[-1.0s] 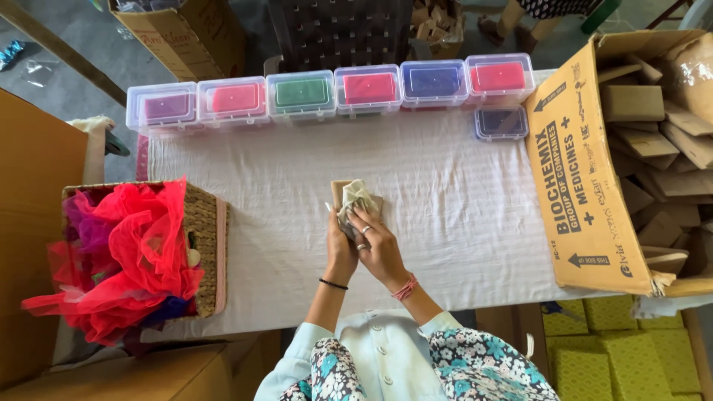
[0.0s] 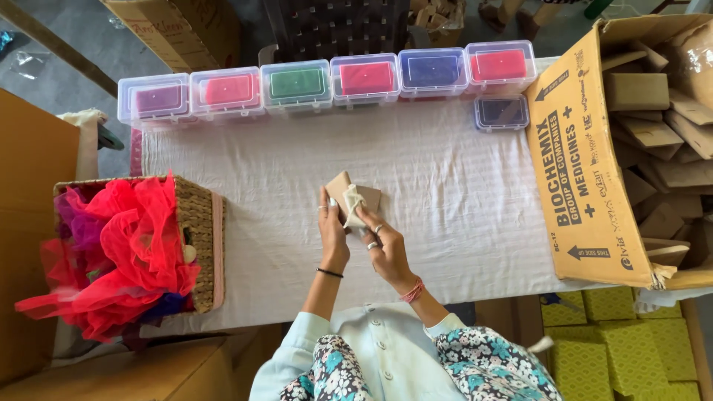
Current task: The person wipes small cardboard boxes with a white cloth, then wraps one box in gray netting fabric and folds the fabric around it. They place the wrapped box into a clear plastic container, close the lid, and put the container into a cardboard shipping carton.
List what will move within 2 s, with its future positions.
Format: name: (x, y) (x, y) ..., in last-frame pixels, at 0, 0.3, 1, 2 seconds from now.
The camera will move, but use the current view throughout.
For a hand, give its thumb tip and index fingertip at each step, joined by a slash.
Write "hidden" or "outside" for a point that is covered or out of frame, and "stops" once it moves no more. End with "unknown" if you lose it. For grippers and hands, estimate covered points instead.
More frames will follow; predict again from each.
small brown cardboard box: (343, 197) (344, 203) (359, 220) (344, 204)
left hand: (336, 203)/(329, 188) (335, 200)/(358, 194) (345, 207)/(364, 203) (318, 198)/(353, 192)
right hand: (370, 226)/(362, 202) (368, 225)/(358, 202) (374, 223)/(362, 201) (359, 233)/(348, 208)

